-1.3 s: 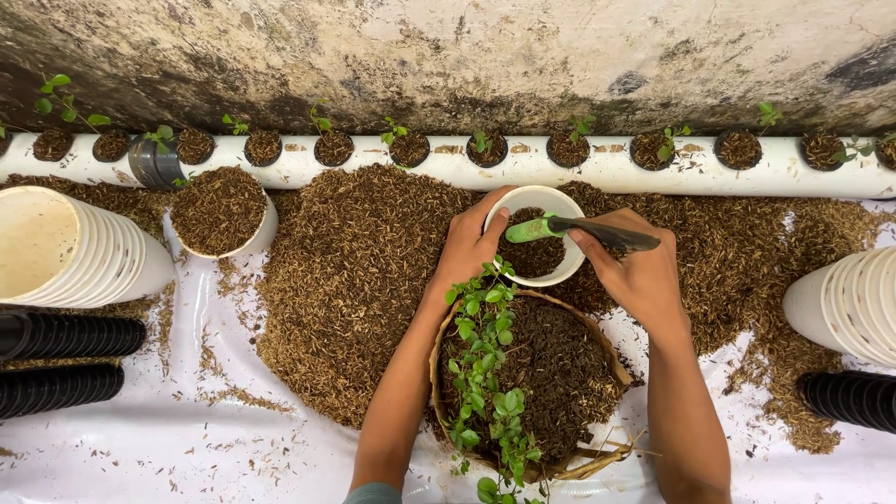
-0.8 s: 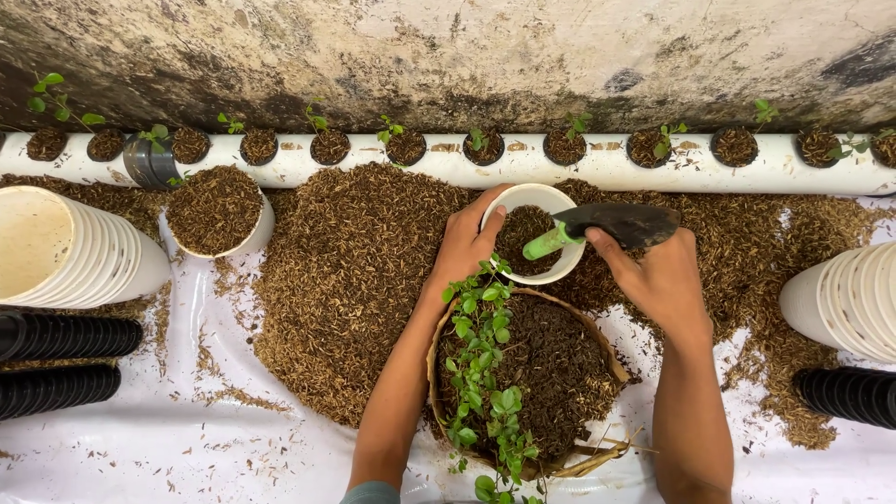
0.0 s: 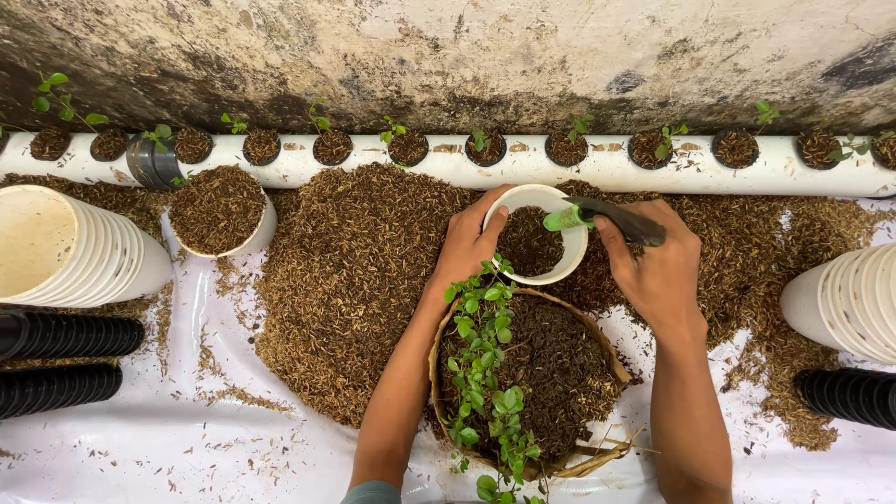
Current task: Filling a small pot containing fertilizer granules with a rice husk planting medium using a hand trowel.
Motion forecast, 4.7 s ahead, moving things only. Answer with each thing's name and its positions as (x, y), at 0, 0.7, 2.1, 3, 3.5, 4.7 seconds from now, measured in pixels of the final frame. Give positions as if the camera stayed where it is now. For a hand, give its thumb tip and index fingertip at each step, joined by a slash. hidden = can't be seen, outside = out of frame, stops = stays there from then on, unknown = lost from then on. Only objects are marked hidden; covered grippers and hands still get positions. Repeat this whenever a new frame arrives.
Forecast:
hand trowel with green handle: (599, 213) (579, 219) (557, 251) (595, 233) (577, 247) (588, 226)
right hand: (603, 219)/(607, 224) (584, 220)/(575, 216) (556, 252)/(550, 247) (592, 236)/(589, 232) (578, 251)/(570, 243) (587, 233)/(590, 225)

